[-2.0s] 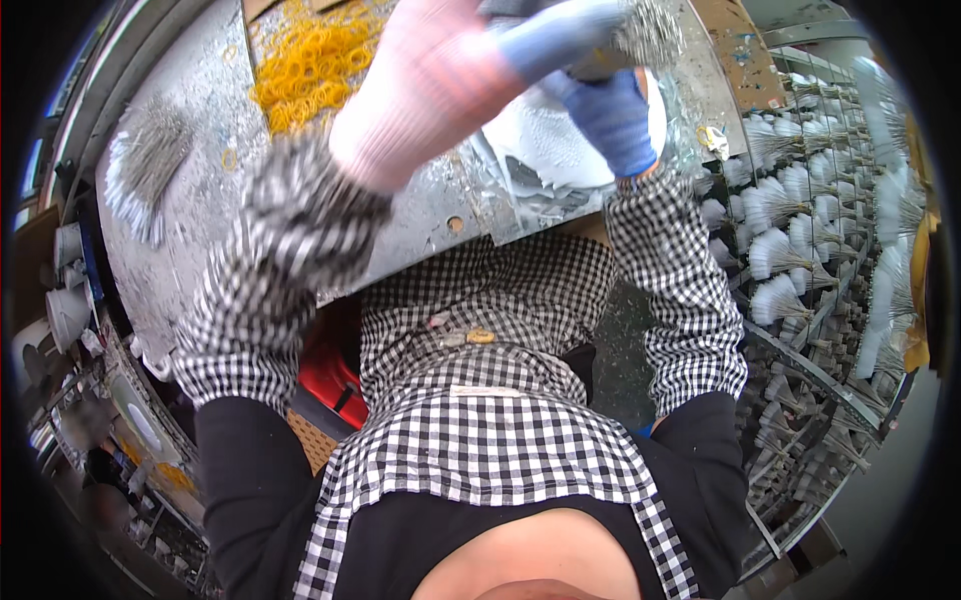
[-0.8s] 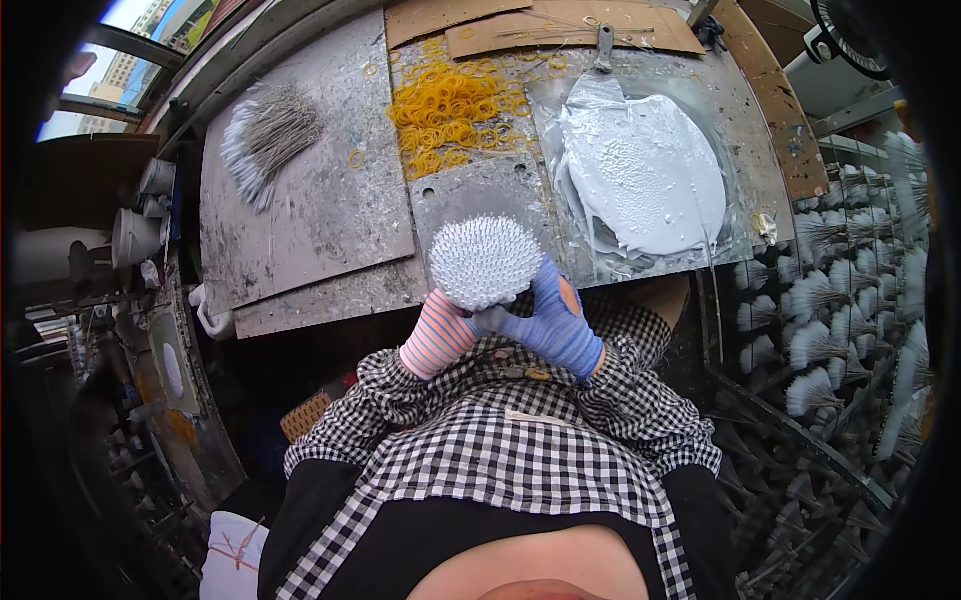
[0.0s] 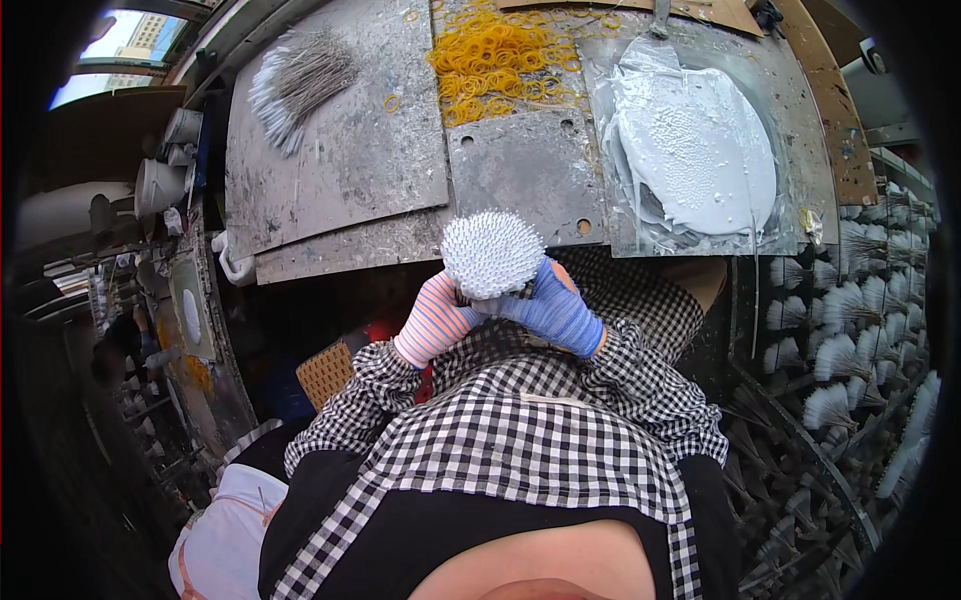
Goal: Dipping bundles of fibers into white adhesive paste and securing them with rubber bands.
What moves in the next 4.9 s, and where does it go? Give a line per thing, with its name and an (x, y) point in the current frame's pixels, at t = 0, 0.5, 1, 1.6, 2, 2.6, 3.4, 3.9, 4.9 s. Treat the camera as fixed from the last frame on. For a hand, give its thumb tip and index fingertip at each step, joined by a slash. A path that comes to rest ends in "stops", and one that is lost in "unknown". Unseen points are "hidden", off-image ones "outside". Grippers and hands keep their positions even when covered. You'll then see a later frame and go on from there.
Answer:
white-tipped fiber bundle with yellow rubber band: (491, 258) (510, 255) (600, 181) (699, 102) (682, 115) (683, 119) (685, 118) (713, 135) (436, 294)
left hand: (500, 305)/(497, 267) (491, 300)/(494, 259) (625, 135)/(643, 102) (654, 138)/(661, 103) (667, 141)/(672, 110) (688, 150)/(694, 123) (737, 154)/(741, 128) (607, 156)/(630, 176) (456, 303)/(459, 276)
right hand: (483, 310)/(486, 250) (490, 307)/(494, 253) (628, 172)/(651, 109) (669, 105)/(681, 90) (658, 107)/(666, 92) (664, 110)/(668, 89) (672, 119)/(663, 93) (648, 116)/(654, 101) (464, 329)/(461, 275)

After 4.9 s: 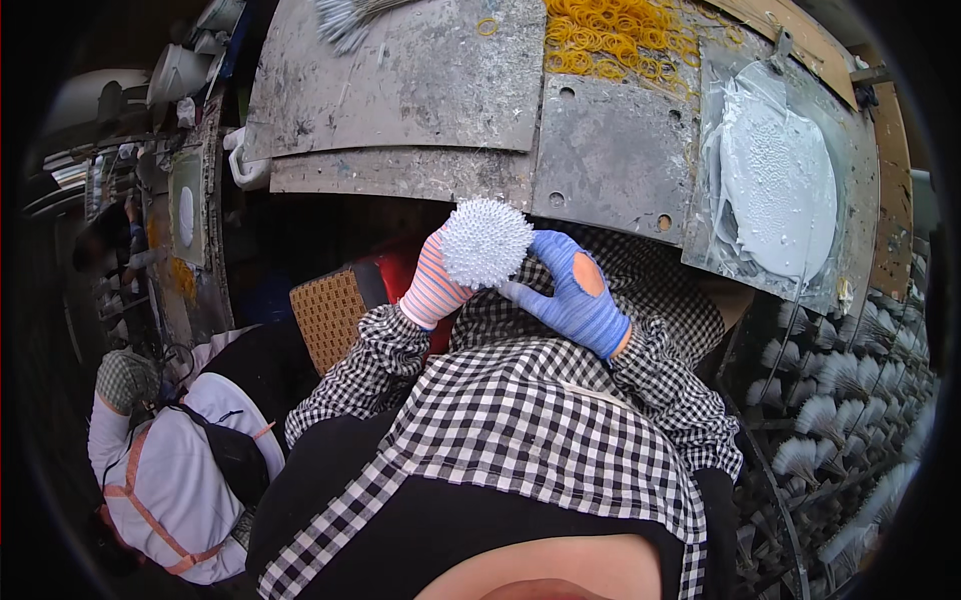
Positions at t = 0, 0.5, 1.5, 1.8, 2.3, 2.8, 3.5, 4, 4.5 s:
white-tipped fiber bundle with yellow rubber band: (485, 244) (489, 252) (477, 209) (542, 132) (525, 97) (470, 170) (515, 137) (567, 125) (593, 115)
left hand: (501, 260)/(512, 231) (502, 265)/(505, 228) (524, 252)/(517, 216) (592, 244)/(576, 143) (559, 127)/(556, 96) (406, 135)/(462, 127) (543, 148)/(543, 117) (596, 177)/(598, 116) (611, 174)/(609, 72)
right hand: (510, 291)/(520, 232) (513, 290)/(519, 242) (505, 286)/(516, 224) (598, 237)/(609, 190) (689, 63)/(710, 19) (615, 134)/(610, 118) (567, 190)/(585, 138) (617, 195)/(629, 154) (640, 196)/(648, 163)

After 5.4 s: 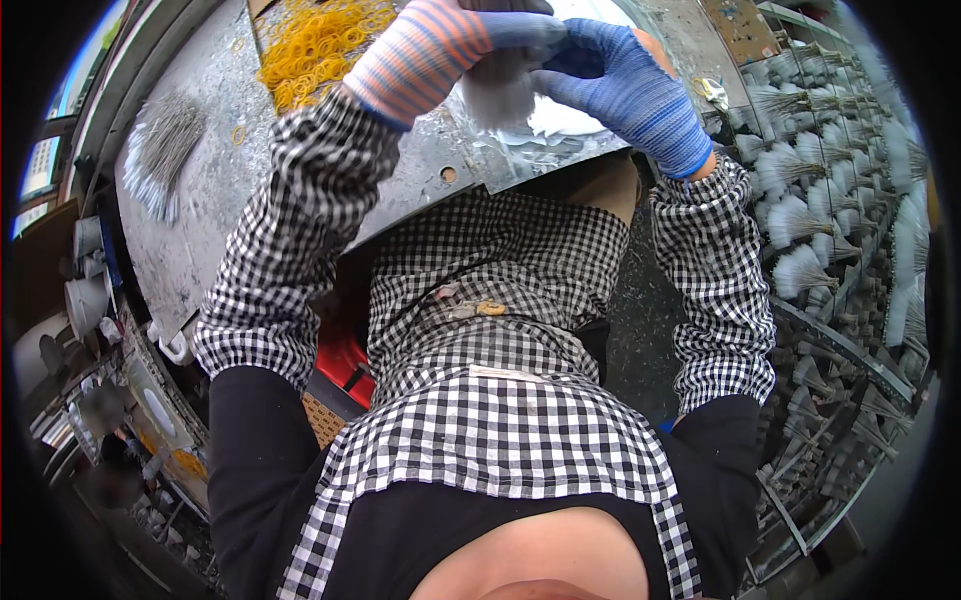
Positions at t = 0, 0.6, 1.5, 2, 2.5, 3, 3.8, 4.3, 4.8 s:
white-tipped fiber bundle with yellow rubber band: (503, 63) (588, 67) (577, 68) (245, 245) (255, 259) (260, 259) (220, 296) (241, 257) (269, 194)
left hand: (568, 30)/outside (595, 61)/(611, 46) (577, 71)/(594, 44) (207, 273)/(221, 231) (226, 285)/(235, 254) (222, 285)/(230, 253) (239, 270)/(205, 269) (283, 242)/(238, 223) (318, 193)/(275, 160)
right hand: (540, 77)/(542, 44) (576, 81)/(580, 57) (567, 86)/(571, 61) (376, 210)/(376, 202) (375, 210)/(375, 204) unknown

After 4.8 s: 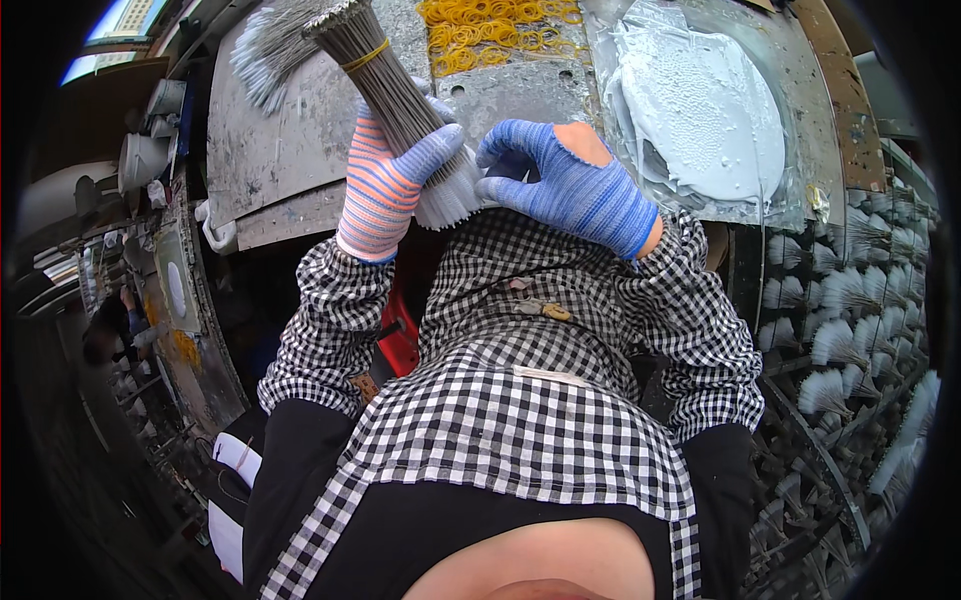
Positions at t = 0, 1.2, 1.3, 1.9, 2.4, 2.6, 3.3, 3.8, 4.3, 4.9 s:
white-tipped fiber bundle with yellow rubber band: (405, 117) (454, 103) (433, 97) (417, 105) (441, 111) (453, 111) (497, 91) (705, 65) (734, 109) (724, 105)
left hand: (457, 136)/(422, 89) (509, 117)/(485, 84) (493, 107)/(464, 79) (470, 113)/(442, 89) (488, 126)/(468, 82) (494, 125)/(483, 81) (529, 87)/(526, 55) (737, 100)/(752, 49) (748, 112)/(771, 107) (737, 111)/(753, 95)
right hand: (490, 186)/(492, 160) (565, 183)/(555, 158) (580, 180)/(569, 160) (544, 198)/(548, 173) (532, 188)/(522, 174) (530, 191)/(530, 172) (548, 174)/(557, 148) (692, 123)/(697, 106) (690, 121)/(699, 116) (685, 122)/(699, 115)

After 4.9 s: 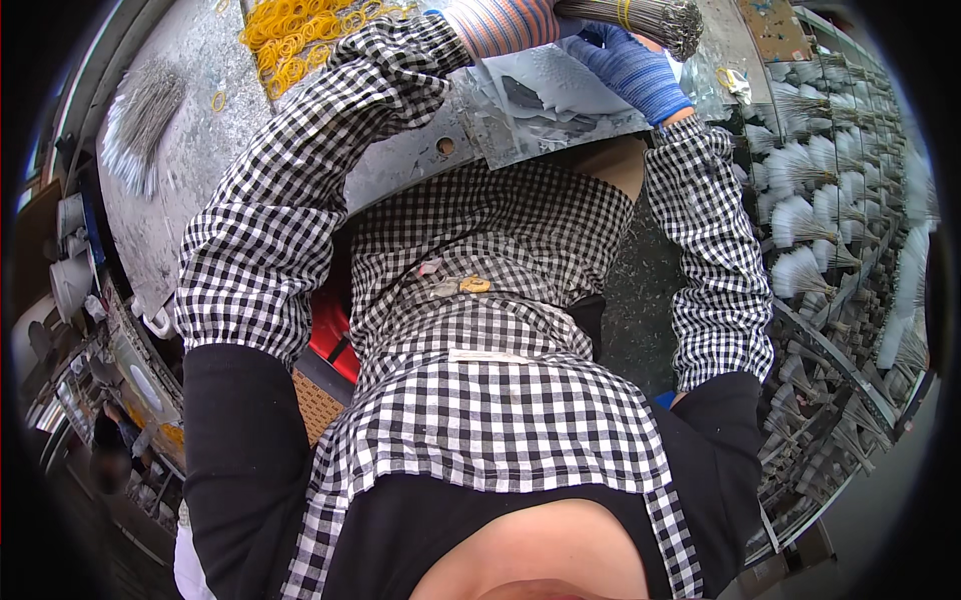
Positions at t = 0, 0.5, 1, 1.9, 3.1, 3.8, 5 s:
white-tipped fiber bundle with yellow rubber band: (593, 12) (521, 14) (514, 10) (594, 7) (602, 30) outside (490, 223)
left hand: (604, 11)/outside outside outside (600, 11)/outside (601, 35)/(625, 13) outside (469, 229)/(498, 235)
right hand: (558, 44)/(575, 32) (571, 18)/outside (538, 24)/(558, 11) (559, 38)/(568, 24) (548, 58)/(565, 37) (637, 97)/(651, 87) (463, 283)/(466, 193)

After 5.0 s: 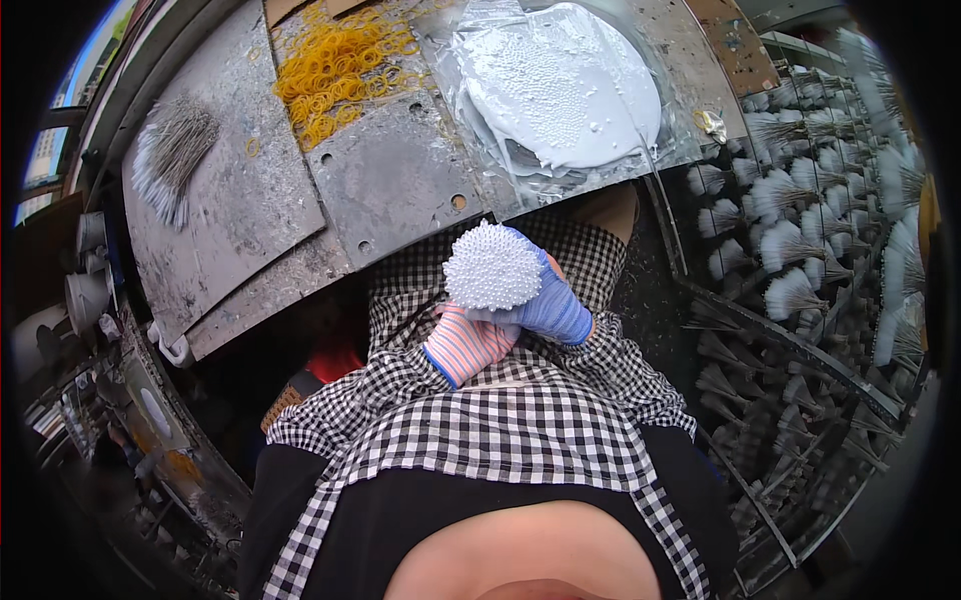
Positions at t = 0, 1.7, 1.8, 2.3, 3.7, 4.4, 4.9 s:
white-tipped fiber bundle with yellow rubber band: (493, 270) (436, 174) (435, 175) (441, 170) (521, 112) (583, 95) (583, 95)
left hand: (474, 276)/(500, 281) (460, 178)/(486, 170) (465, 178)/(489, 168) (459, 191)/(482, 167) (575, 77)/(570, 25) (582, 89)/(599, 76) (578, 90)/(594, 78)
right hand: (469, 323)/(470, 243) (472, 228)/(489, 179) (468, 223)/(485, 176) (470, 210)/(477, 167) (552, 106)/(555, 90) (559, 115)/(568, 84) (553, 117)/(565, 92)

